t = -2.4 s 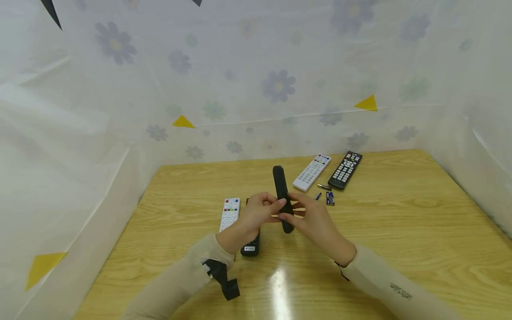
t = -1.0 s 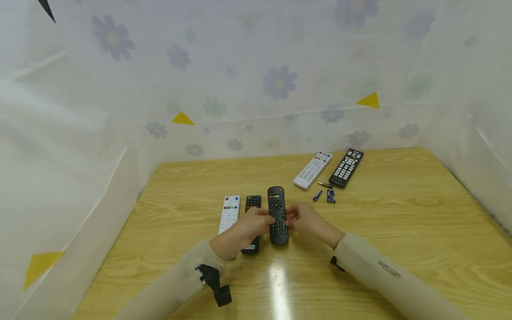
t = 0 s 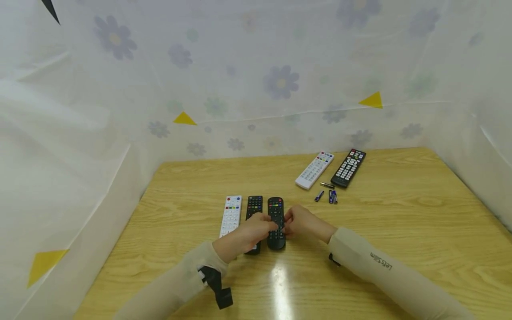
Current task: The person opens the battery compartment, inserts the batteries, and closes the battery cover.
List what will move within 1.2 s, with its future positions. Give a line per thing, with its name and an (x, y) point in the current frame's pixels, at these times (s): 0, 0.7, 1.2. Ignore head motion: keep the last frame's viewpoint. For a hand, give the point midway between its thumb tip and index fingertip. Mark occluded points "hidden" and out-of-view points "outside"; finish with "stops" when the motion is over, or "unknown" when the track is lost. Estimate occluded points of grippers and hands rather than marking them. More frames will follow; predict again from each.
left hand: (276, 223) (281, 211) unknown
right hand: (287, 228) (299, 221) unknown

